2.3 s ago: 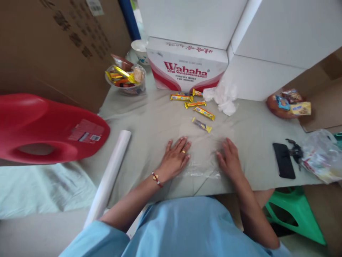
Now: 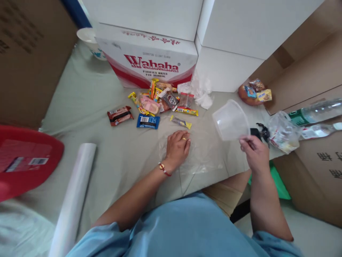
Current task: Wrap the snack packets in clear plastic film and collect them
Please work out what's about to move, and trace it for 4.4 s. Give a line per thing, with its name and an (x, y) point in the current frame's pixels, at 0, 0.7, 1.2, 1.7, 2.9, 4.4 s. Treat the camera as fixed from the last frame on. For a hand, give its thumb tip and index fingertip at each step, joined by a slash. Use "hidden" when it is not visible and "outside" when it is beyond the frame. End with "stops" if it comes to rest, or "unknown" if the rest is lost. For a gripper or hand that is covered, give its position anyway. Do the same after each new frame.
clear plastic tub: (231, 121) (226, 103) stops
brown bowl of snacks: (254, 94) (254, 94) (251, 85) (251, 81) stops
red-edged snack packet: (186, 101) (186, 101) (186, 101) (186, 101) (186, 98) (193, 151)
left hand: (189, 140)/(192, 135) (187, 143)/(191, 137) (186, 143)/(191, 137) (188, 143)/(191, 137) (181, 137)/(179, 126) (170, 148)/(169, 139)
right hand: (239, 140)/(237, 138) (258, 94)/(256, 100) (262, 85)/(251, 88) (248, 110)/(243, 112) (189, 96)/(191, 95) (197, 156)/(191, 148)

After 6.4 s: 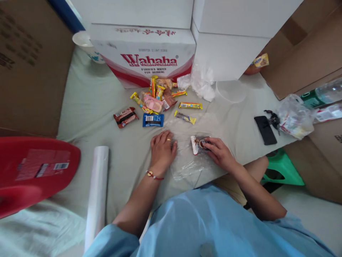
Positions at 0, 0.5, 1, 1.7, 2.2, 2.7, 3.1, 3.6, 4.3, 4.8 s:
red-edged snack packet: (203, 148) (203, 148) (200, 148) (209, 140) (204, 143) (195, 141) stops
dark brown and white snack packet: (201, 144) (201, 144) (201, 146) (210, 139) (206, 142) (196, 140) stops
clear plastic film sheet: (195, 151) (195, 151) (195, 151) (195, 151) (195, 151) (195, 151) (195, 151) (199, 144) (193, 134) (192, 139)
left hand: (175, 142)/(173, 135) (175, 142)/(174, 135) (175, 143)/(173, 134) (176, 143)/(175, 133) (177, 144)/(175, 132) (179, 144)/(175, 131) (174, 155)/(176, 144) (174, 158)/(176, 160) (170, 138)/(165, 132) (174, 137)/(166, 126)
right hand: (208, 151)/(201, 146) (204, 140)/(203, 132) (205, 153)/(196, 139) (215, 145)/(205, 133) (210, 149)/(201, 136) (202, 147)/(190, 134) (220, 155)/(216, 150) (223, 152)/(219, 153) (197, 117)/(195, 111) (193, 135)/(188, 137)

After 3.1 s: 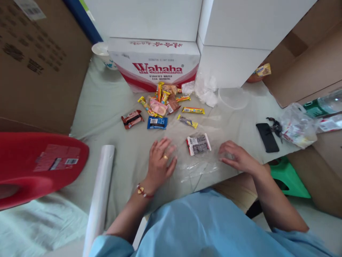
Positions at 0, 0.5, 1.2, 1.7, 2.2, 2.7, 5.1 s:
clear plastic film sheet: (198, 152) (198, 147) (194, 137) (194, 142) (197, 145) (205, 144) hidden
left hand: (176, 157)/(178, 146) (175, 160)/(177, 162) (173, 141)/(168, 134) (176, 139)/(169, 129) (176, 139)/(177, 141) (200, 151)/(203, 144) (190, 133)/(186, 131)
right hand: (220, 159)/(216, 154) (223, 156)/(219, 157) (199, 121)/(197, 115) (195, 138)/(189, 140) (200, 151)/(190, 152) (216, 137)/(216, 133) (221, 103)/(223, 103)

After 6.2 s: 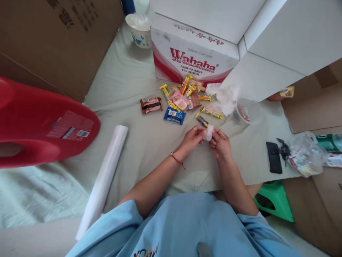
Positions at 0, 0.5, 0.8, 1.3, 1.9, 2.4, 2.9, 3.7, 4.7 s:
clear plastic film sheet: (209, 133) (210, 133) (216, 132) (214, 136) (211, 131) (216, 135) (214, 136) (200, 160) (203, 163)
left hand: (208, 130)/(204, 133) (210, 133)/(203, 137) (205, 130)/(200, 134) (210, 140)/(206, 140) (194, 122)/(192, 128) (213, 141)/(204, 127) (193, 131)/(186, 130) (184, 157)/(177, 141) (186, 165)/(186, 148)
right hand: (212, 129)/(213, 131) (217, 136)/(219, 133) (225, 135)/(225, 136) (231, 136)/(229, 134) (223, 137)/(223, 139) (229, 138)/(224, 142) (242, 141)/(236, 144) (226, 159)/(222, 160) (226, 145)/(225, 152)

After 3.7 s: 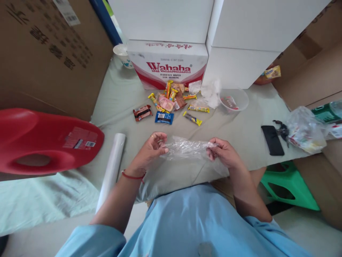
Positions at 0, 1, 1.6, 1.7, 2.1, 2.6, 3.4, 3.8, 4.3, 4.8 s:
clear plastic film sheet: (188, 151) (197, 156) (196, 147) (198, 147) (195, 148) stops
orange-brown snack packet: (180, 102) (180, 102) (180, 102) (180, 102) (180, 102) (180, 102) (180, 102) (180, 102) (195, 108) (193, 146)
left hand: (170, 149)/(164, 138) (181, 160)/(178, 144) (182, 143)/(187, 143) (183, 142)/(190, 137) (170, 155)/(171, 141) (169, 151)/(169, 146) (184, 152)/(182, 138) (184, 153)/(182, 139) (181, 150)/(182, 138) (181, 149)/(181, 137)
right hand: (209, 145)/(209, 148) (215, 135)/(217, 142) (191, 162)/(186, 154) (186, 174)/(180, 163) (213, 161)/(205, 156) (175, 182)/(166, 175) (185, 175)/(179, 176) (185, 106)/(187, 107) (201, 107)/(199, 108) (191, 130)/(191, 133)

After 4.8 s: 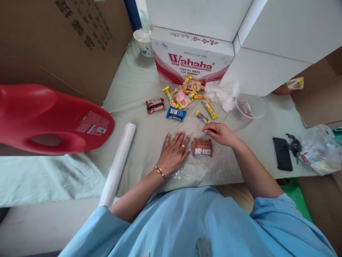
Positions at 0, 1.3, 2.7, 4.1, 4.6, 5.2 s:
clear plastic film sheet: (203, 153) (203, 153) (201, 148) (207, 147) (207, 146) (202, 146)
left hand: (189, 150)/(190, 137) (165, 163)/(178, 151) (174, 144)/(173, 145) (199, 151)/(205, 146) (199, 151)/(205, 146) (195, 151)/(198, 152)
right hand: (203, 132)/(201, 134) (219, 180)/(215, 174) (222, 142)/(222, 144) (211, 126)/(209, 126) (215, 127)/(216, 118) (202, 153)/(193, 148)

